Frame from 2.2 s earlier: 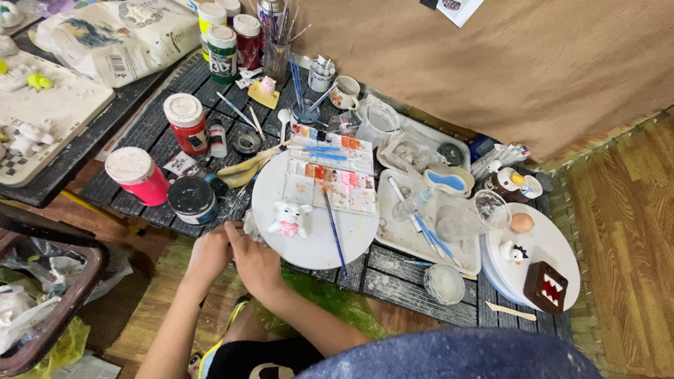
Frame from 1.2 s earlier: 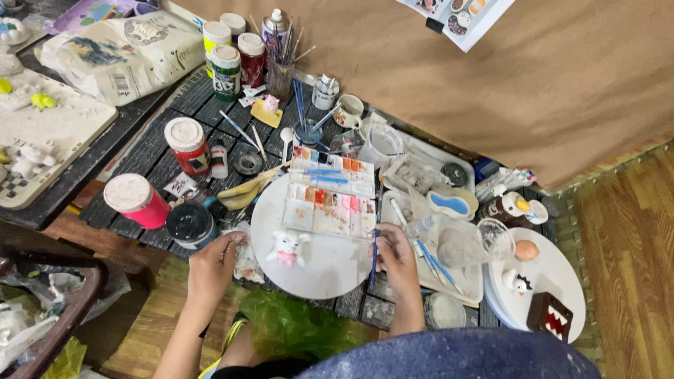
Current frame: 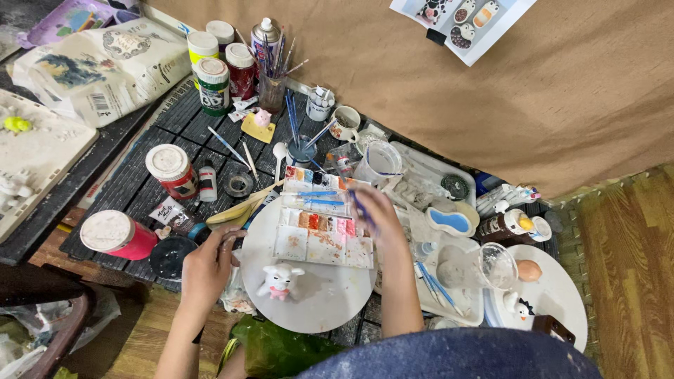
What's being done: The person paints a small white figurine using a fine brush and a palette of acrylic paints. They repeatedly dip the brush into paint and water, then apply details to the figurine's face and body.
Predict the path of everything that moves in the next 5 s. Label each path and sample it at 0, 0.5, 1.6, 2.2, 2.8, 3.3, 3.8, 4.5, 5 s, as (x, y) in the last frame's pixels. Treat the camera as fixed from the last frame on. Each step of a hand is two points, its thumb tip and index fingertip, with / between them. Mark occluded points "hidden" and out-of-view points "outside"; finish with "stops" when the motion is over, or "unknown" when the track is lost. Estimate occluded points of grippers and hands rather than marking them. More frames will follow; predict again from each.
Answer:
small white figurine with black spots: (523, 195) (523, 195) (523, 195) (523, 195) (512, 199) (514, 196) (485, 228) (426, 246) (413, 253)
dark blue paintbrush: (361, 211) (338, 135) (347, 151) stops
left hand: (232, 241)/(235, 227) (230, 249)/(236, 236) (262, 217)/(261, 210) (445, 281)/(467, 248) (453, 224)/(448, 214) (454, 233)/(452, 219) (462, 250)/(469, 221) (421, 262)/(420, 220) (399, 252)/(409, 241)
right hand: (360, 197)/(352, 191) (329, 136)/(321, 137) (339, 149)/(372, 136) (486, 263)/(464, 234) (496, 207)/(514, 209) (508, 200)/(513, 204) (507, 222)/(504, 221) (436, 240)/(436, 236) (427, 238)/(429, 234)

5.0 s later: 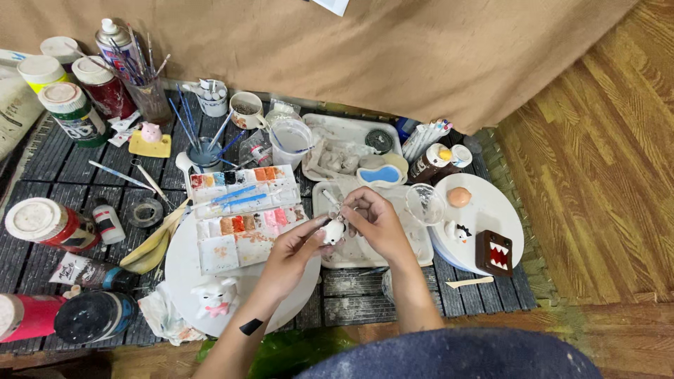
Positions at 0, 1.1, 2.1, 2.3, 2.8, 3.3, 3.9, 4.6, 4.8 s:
small white figurine with black spots: (333, 232) (333, 242) (331, 244) (332, 246) (334, 250) (313, 268) (290, 273) (308, 333) (311, 344)
left hand: (321, 235)/(330, 219) (323, 249)/(329, 237) (320, 257)/(323, 234) (320, 259)/(322, 235) (323, 263)/(327, 237) (306, 280)/(307, 254) (287, 286)/(286, 259) (303, 337)/(297, 314) (305, 344)/(304, 321)
right hand: (344, 211)/(345, 206) (336, 260)/(343, 234) (342, 258)/(346, 247) (348, 258)/(348, 251) (347, 257)/(359, 243) (335, 266)/(342, 247) (312, 272)/(315, 259) (326, 317)/(331, 310) (327, 327)/(334, 321)

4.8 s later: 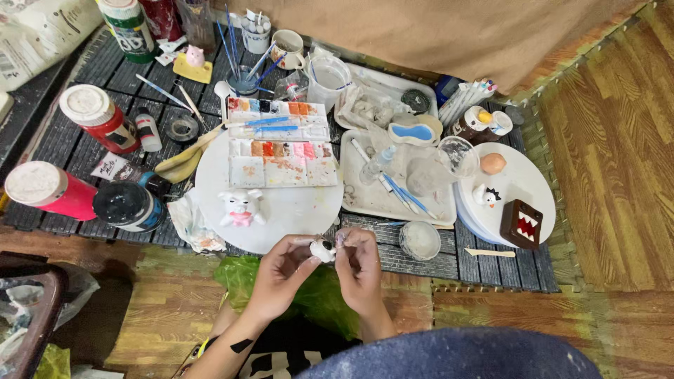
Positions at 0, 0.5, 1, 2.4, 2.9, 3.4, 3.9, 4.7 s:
small white figurine with black spots: (322, 249) (320, 252) (321, 251) (314, 223) (313, 226) (262, 263) (121, 281) (161, 250)
dark blue paintbrush: (269, 69) (269, 69) (269, 69) (267, 81) (265, 60) (252, 57) stops
fine light blue paintbrush: hidden hidden hidden hidden (270, 67) (304, 75) (193, 269) (206, 285)
left hand: (315, 261)/(317, 241) (312, 262)/(316, 243) (313, 261)/(315, 243) (306, 229)/(308, 217) (303, 227)/(310, 219) (247, 267)/(263, 255) (113, 288)/(118, 276) (153, 258)/(156, 248)
right hand: (338, 250)/(346, 243) (357, 253)/(357, 248) (345, 260)/(339, 250) (266, 83)/(266, 80) (276, 49)/(288, 55) (320, 70)/(319, 76) (192, 278)/(197, 272) (202, 283)/(191, 272)

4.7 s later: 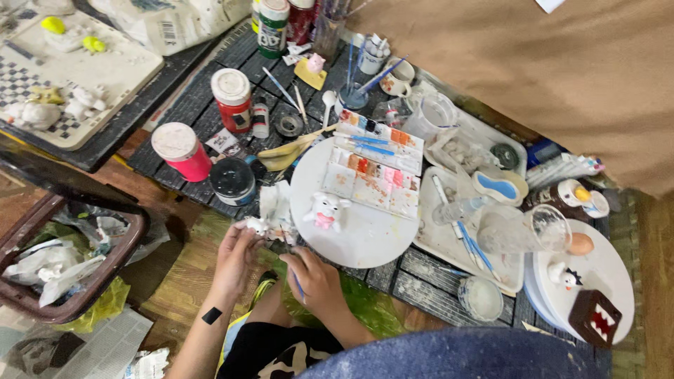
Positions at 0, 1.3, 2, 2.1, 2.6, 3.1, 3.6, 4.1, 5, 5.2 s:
small white figurine with black spots: (257, 225) (387, 247) stops
fine light blue paintbrush: (294, 274) (455, 232) (454, 228) (457, 230) (454, 234) (459, 235) (446, 270) stops
left hand: (250, 230)/(253, 222) (380, 253)/(382, 240) (375, 249)/(379, 237) stops
right hand: (290, 270)/(286, 257) (447, 226)/(446, 225) (443, 221)/(440, 221) (446, 222)/(443, 221) (441, 225)/(442, 218) (452, 232)/(450, 226) (437, 264)/(431, 263) (428, 258)/(425, 256) (432, 259)/(428, 257) (436, 261)/(433, 261)

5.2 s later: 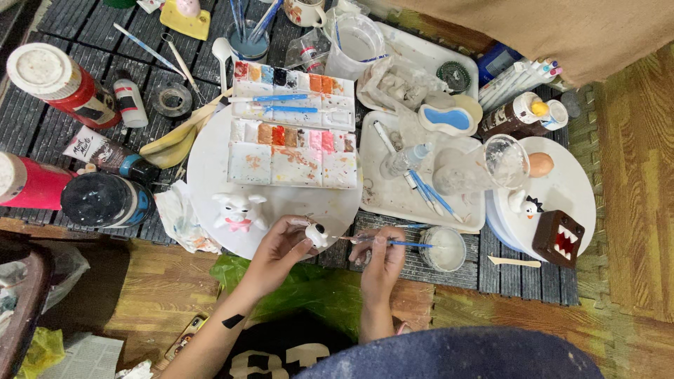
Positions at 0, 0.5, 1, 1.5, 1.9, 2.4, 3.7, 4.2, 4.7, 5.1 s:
fine light blue paintbrush: (392, 242) (392, 257) (393, 258) (397, 253) (395, 247) (401, 254) (393, 257) (395, 255) (403, 252) (395, 243)
right hand: (381, 237)/(379, 236) (374, 249)/(376, 246) (376, 250)/(378, 247) (382, 244)/(382, 243) (379, 239)/(377, 238) (383, 246)/(383, 241) (378, 250)/(376, 246) (382, 250)/(378, 245) (393, 246)/(388, 243) (388, 239)/(383, 238)

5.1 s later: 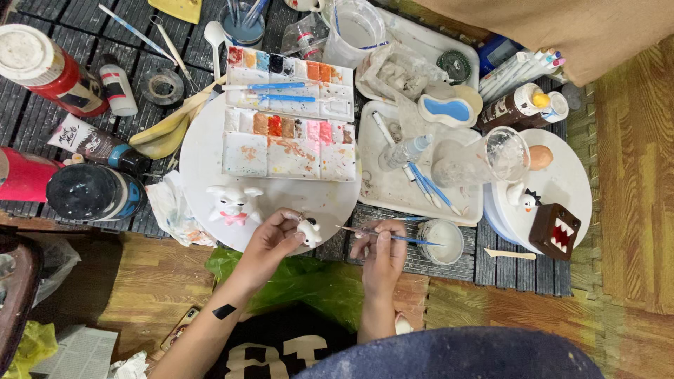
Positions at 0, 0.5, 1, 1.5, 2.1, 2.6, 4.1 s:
fine light blue paintbrush: (393, 236) (393, 247) (360, 269) (362, 267) (360, 269) (396, 256) (400, 253)
left hand: (301, 236)/(302, 223) (303, 238)/(294, 227) (298, 233)/(299, 220) (309, 249)/(294, 238) (303, 250)/(292, 239) (296, 241)/(279, 231) (302, 242)/(281, 234)
right hand: (386, 231)/(381, 230) (382, 244)/(379, 239) (336, 242)/(343, 240) (330, 244)/(347, 242) (330, 244)/(344, 244) (376, 245)/(364, 241) (374, 242)/(369, 240)

